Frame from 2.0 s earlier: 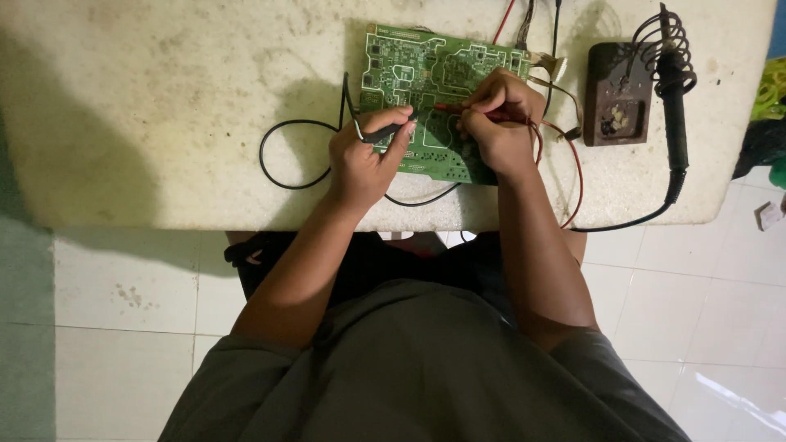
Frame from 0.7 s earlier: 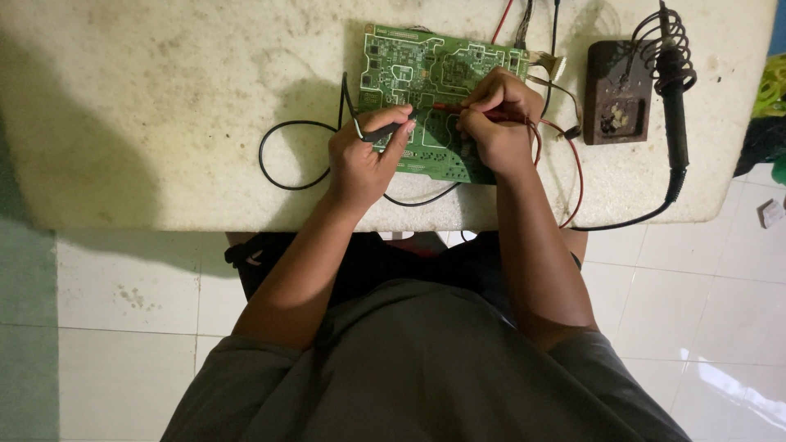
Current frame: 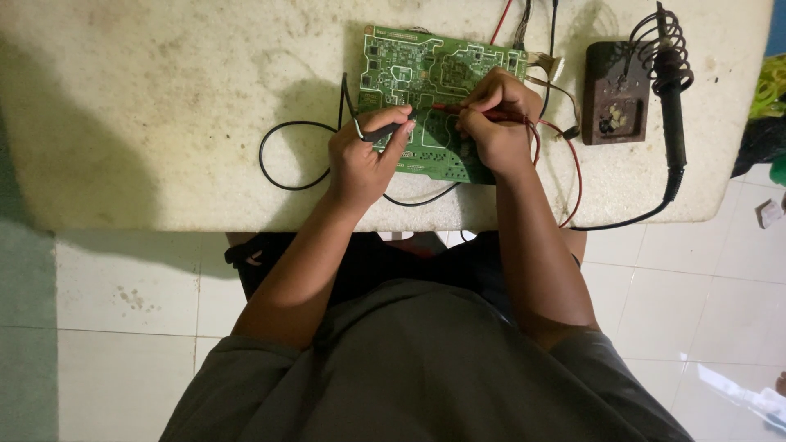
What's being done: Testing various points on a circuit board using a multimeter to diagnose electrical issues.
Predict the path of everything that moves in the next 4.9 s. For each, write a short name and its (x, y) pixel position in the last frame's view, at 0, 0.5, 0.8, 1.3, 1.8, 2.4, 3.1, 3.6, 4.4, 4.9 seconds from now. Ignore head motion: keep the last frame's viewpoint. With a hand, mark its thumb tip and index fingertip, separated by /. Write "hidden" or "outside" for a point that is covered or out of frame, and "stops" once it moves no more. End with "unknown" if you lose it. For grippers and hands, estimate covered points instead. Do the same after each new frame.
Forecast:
black multimeter probe: (389, 129) (389, 128) (389, 127) (345, 116) (281, 100) (284, 100) (288, 109) (284, 108) (287, 98) (286, 98)
red multimeter probe: (476, 112) (476, 112) (476, 112) (525, 102) (553, 155) (556, 158) (547, 161) (546, 157) stops
left hand: (410, 125)/(403, 112) (411, 124)/(404, 111) (410, 123)/(402, 110) (378, 108)/(372, 98) (304, 95)/(291, 89) (310, 96)/(297, 90) (313, 101)/(301, 102) (310, 102)/(287, 95) (315, 94)/(291, 89) (317, 95)/(292, 87)
right hand: (466, 111)/(483, 120) (466, 113)/(483, 119) (466, 112)/(480, 120) (522, 100)/(540, 107) (557, 158)/(569, 156) (558, 160)/(570, 158) (545, 159)/(558, 159) (548, 159)/(557, 153) stops

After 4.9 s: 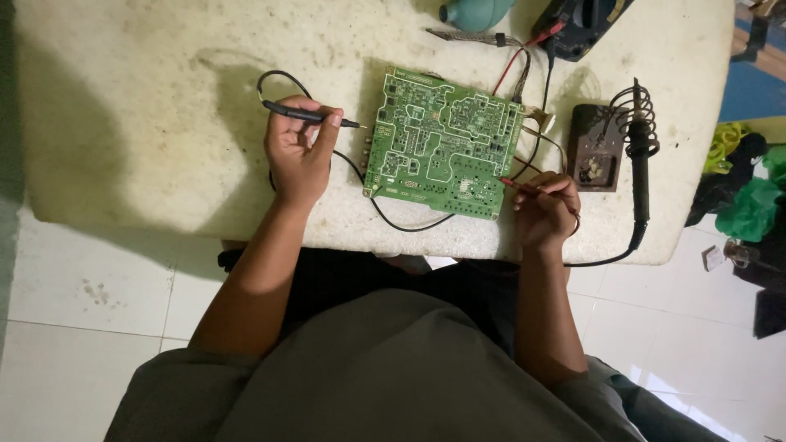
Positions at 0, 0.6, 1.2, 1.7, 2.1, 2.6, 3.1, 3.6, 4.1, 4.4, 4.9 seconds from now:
black multimeter probe: (309, 115) (308, 117) (308, 113) (321, 143) (351, 183) (358, 181) stops
red multimeter probe: (534, 192) (439, 202) (469, 201) (454, 224) (455, 223) (454, 222) stops
left hand: (339, 116)/(317, 107) (336, 117)/(316, 109) (335, 118)/(313, 103) (351, 140)/(331, 134) (378, 183)/(362, 178) (383, 183)/(368, 180) stops
right hand: (543, 197)/(547, 193) (435, 204)/(442, 215) (459, 205)/(467, 203) (448, 220)/(456, 231) (446, 217)/(455, 230) (446, 213)/(452, 229) stops

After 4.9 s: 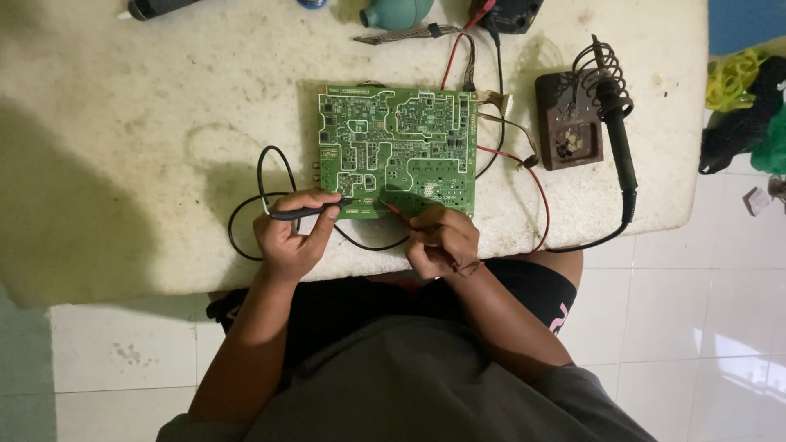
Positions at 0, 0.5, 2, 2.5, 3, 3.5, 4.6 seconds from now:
red multimeter probe: (419, 230) (420, 230) (419, 231) (419, 231) (418, 231) (418, 231) (521, 201)
right hand: (411, 228)/(416, 239) (412, 227)/(417, 240) (414, 227)/(416, 241) (412, 226)/(417, 240) (412, 226)/(417, 242) (410, 229)/(415, 240) (520, 202)/(539, 209)

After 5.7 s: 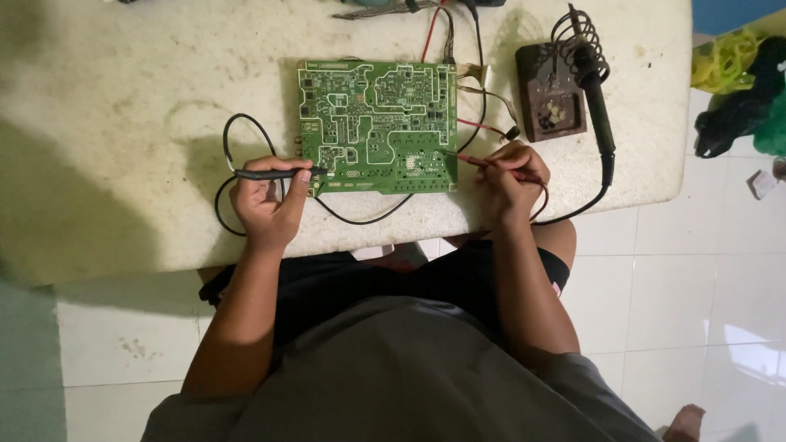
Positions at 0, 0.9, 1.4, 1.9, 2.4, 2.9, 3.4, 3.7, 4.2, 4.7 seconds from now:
black multimeter probe: (281, 173) (276, 174) (384, 205) (424, 194) stops
left hand: (308, 169)/(289, 168) (305, 168)/(286, 167) (408, 195)/(397, 196) (446, 185)/(436, 185) stops

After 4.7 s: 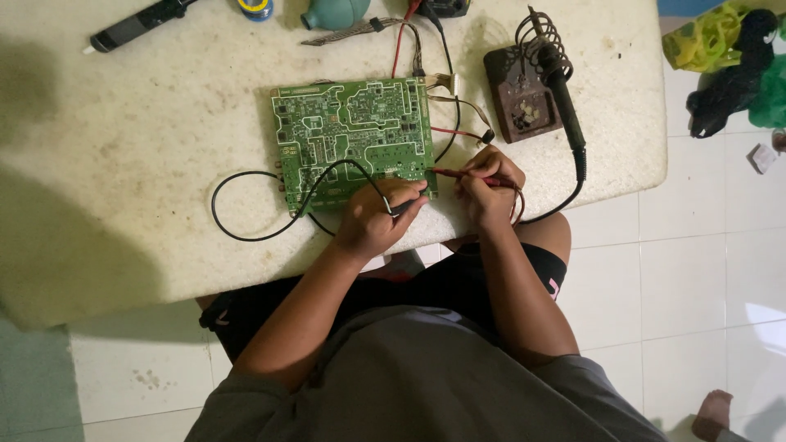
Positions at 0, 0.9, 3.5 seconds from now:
black multimeter probe: (408, 204) (406, 205) (211, 158)
left hand: (424, 194)/(415, 196) (422, 195)/(415, 197) (228, 148)/(209, 151)

